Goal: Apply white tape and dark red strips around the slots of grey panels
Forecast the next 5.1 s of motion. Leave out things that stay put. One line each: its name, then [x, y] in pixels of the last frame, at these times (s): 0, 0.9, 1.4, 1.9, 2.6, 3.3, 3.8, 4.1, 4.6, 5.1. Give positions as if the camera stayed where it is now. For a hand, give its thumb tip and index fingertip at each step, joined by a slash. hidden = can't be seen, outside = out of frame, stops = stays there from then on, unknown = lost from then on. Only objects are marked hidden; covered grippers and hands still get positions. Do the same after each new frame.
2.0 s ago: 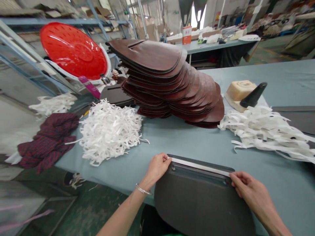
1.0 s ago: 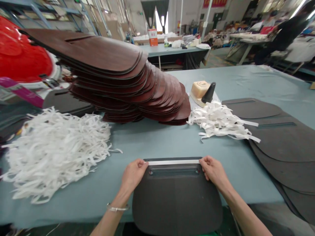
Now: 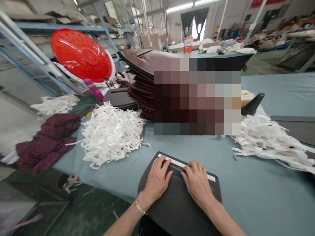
dark grey slotted panel: [178, 200] [172, 202] [172, 201] [172, 201] [172, 201] [163, 204] [166, 207] stops
wide white tape strip: [185, 167] [182, 173] [180, 174] [163, 168] [161, 170] stops
narrow white tape strip: hidden hidden hidden hidden [153, 151] [174, 171] [170, 176] [171, 186] [172, 174] [176, 173]
left hand: [169, 170]/[170, 160] [165, 167]/[168, 156] [165, 168]/[168, 157] [156, 162]/[159, 157] [137, 148]/[135, 140] [157, 164]/[157, 166] [162, 152]/[163, 142] [160, 185]/[160, 190] [150, 179]/[152, 183] [153, 179]/[155, 175]
right hand: [184, 171]/[185, 169] [178, 168]/[174, 165] [214, 191]/[207, 184] [194, 169]/[198, 169] [158, 154]/[162, 158] [197, 183]/[200, 188] [179, 187]/[182, 195] [186, 186]/[189, 195] [191, 179]/[191, 183] [159, 170]/[155, 168]

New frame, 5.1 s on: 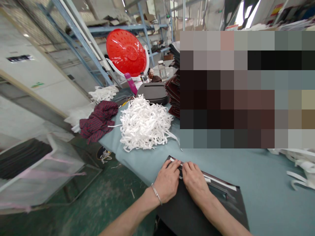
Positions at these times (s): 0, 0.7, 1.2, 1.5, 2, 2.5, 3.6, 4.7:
narrow white tape strip: [205, 180] [194, 181] [197, 189] [198, 193] [199, 188] [199, 188] [203, 185] [194, 173]
left hand: [179, 178]/[182, 174] [178, 176]/[179, 180] [174, 183]/[176, 186] [172, 176]/[172, 179] [169, 175]/[170, 177] [171, 174]/[172, 174] [187, 191]/[189, 175] [173, 157]/[172, 148]
right hand: [186, 171]/[181, 167] [216, 194]/[213, 188] [223, 201]/[223, 200] [225, 213]/[227, 216] [227, 205]/[230, 211] [227, 203]/[229, 210] [234, 205]/[235, 211] [208, 189]/[208, 186]

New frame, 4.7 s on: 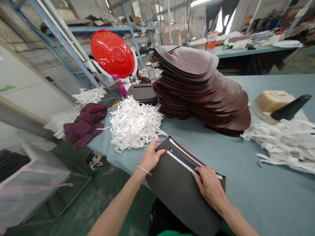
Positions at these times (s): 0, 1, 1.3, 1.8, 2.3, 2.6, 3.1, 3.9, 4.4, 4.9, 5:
dark grey slotted panel: [183, 187] [187, 188] [187, 188] [187, 188] [187, 188] [187, 188] [187, 188] [187, 188] [187, 188] [207, 179] [208, 178]
narrow white tape strip: [183, 164] [191, 167] [182, 160] [176, 158] [174, 158] [180, 163] [190, 164] [194, 167] [196, 169] [202, 181] [202, 181]
left hand: [164, 151]/[162, 143] [168, 160]/[171, 153] [168, 160]/[171, 154] [169, 161]/[171, 154] [170, 161]/[177, 155] [170, 161]/[177, 155] [171, 162]/[177, 158] [206, 196]/[204, 178] [185, 181]/[182, 161] [192, 173]/[199, 167] [186, 166]/[194, 164]
right hand: [195, 175]/[195, 173] [178, 157]/[174, 153] [189, 165]/[188, 167] [184, 161]/[181, 162] [186, 168]/[181, 164] [194, 173]/[188, 168] [194, 176]/[190, 173] [216, 195]/[208, 184] [216, 195]/[209, 186] [190, 200]/[186, 203] [188, 182]/[184, 184]

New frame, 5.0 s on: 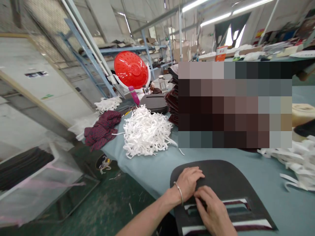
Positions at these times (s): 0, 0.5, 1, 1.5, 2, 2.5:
dark grey slotted panel: [221, 195] [212, 190] [209, 187] [197, 178] stops
narrow white tape strip: hidden [179, 147] [217, 166] [207, 189] [194, 195] [194, 193]
left hand: [197, 180]/[205, 178] [164, 144]/[166, 139] [183, 175]/[185, 164] [189, 180]/[190, 185] [168, 181]/[168, 184] [166, 178]/[166, 181]
right hand: [199, 197]/[195, 199] [195, 154]/[194, 157] [233, 183]/[229, 186] [233, 198]/[231, 204] [223, 209]/[225, 216] [220, 206]/[224, 214]

